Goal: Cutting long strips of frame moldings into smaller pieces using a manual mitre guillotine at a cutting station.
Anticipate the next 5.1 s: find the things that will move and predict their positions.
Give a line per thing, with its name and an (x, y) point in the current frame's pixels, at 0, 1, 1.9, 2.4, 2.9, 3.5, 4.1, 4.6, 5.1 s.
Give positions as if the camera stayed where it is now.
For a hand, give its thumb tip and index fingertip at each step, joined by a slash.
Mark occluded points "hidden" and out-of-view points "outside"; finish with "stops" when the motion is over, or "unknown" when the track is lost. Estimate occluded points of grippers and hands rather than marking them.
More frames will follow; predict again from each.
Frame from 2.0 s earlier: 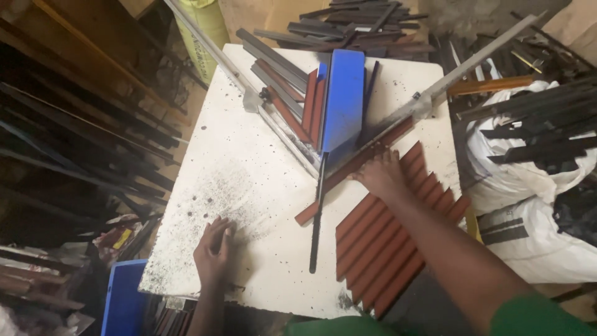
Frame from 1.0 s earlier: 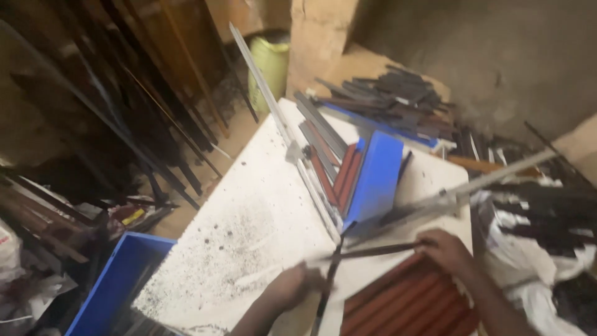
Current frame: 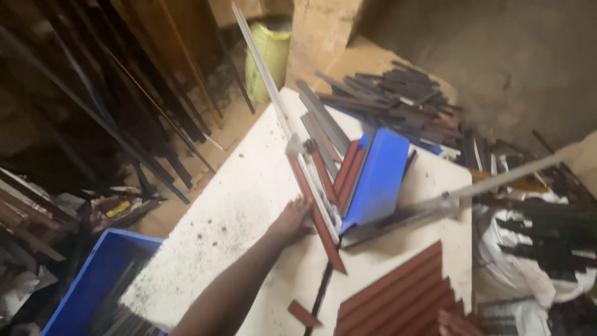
red-brown molding strip: (316, 214) (294, 213) (218, 233) stops
red-brown molding strip: (390, 276) (381, 280) (308, 206) (317, 197) (311, 191) (237, 252) (226, 237) stops
red-brown molding strip: (390, 290) (390, 290) (390, 290) (390, 290) (390, 290) (369, 256) (308, 211) (313, 196) (287, 194)
red-brown molding strip: (392, 302) (392, 302) (392, 302) (392, 302) (392, 302) (392, 302) (392, 302) (392, 302) (374, 303)
left hand: (312, 230)/(311, 198) (308, 236)/(303, 204) (314, 212)/(311, 195) (322, 226)/(316, 185) (320, 220)/(314, 180) (256, 283)/(259, 259) (312, 224)/(313, 205) (320, 229)/(313, 188) (312, 229)/(303, 197)
right hand: (437, 319)/(438, 308) (428, 251)/(423, 246) (423, 288)/(424, 278) (475, 318)/(474, 305) (423, 261)/(417, 243) (414, 269)/(415, 259) (423, 307)/(423, 296) (446, 319)/(447, 309) (424, 271)/(418, 261)

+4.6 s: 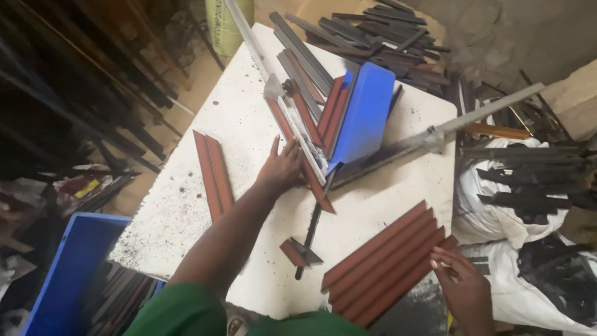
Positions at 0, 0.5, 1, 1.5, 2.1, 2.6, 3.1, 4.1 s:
red-brown molding strip: (300, 156) (273, 156) (221, 205) (208, 207) stops
red-brown molding strip: (374, 243) (366, 254) (331, 204) (297, 178) (295, 149) (269, 167) (221, 204) (221, 191)
red-brown molding strip: (382, 253) (382, 253) (382, 253) (382, 253) (382, 253) (368, 280) (325, 216) (295, 165)
left hand: (310, 188)/(300, 148) (302, 189)/(291, 157) (263, 234)/(257, 212) (296, 186)/(296, 166) (306, 180)/(297, 142) (286, 193)/(278, 166) (251, 246)/(249, 226) (302, 190)/(289, 147)
right hand: (434, 263)/(435, 254) (413, 220)/(406, 211) (380, 227)/(386, 222) (399, 257)/(399, 247) (435, 281)/(433, 271) (407, 246)/(403, 237) (376, 238)/(377, 228) (433, 285)/(434, 275)

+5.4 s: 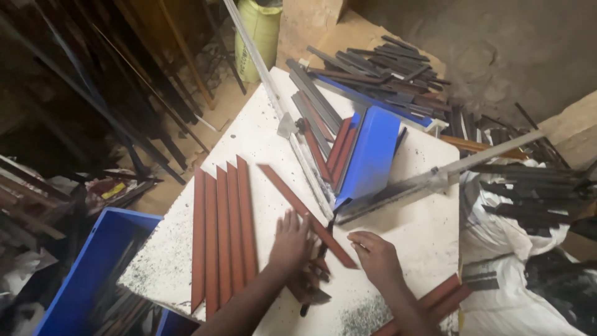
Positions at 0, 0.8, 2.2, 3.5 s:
red-brown molding strip: (307, 216) (318, 173) (253, 218) (253, 218)
red-brown molding strip: (418, 307) (418, 307) (310, 214) (306, 181)
left hand: (312, 237)/(305, 211) (321, 202)/(313, 163) (312, 230)/(303, 209) (313, 209)/(305, 171)
right hand: (357, 246)/(355, 237) (459, 311)/(459, 300) (367, 272)/(368, 257) (456, 310)/(441, 290)

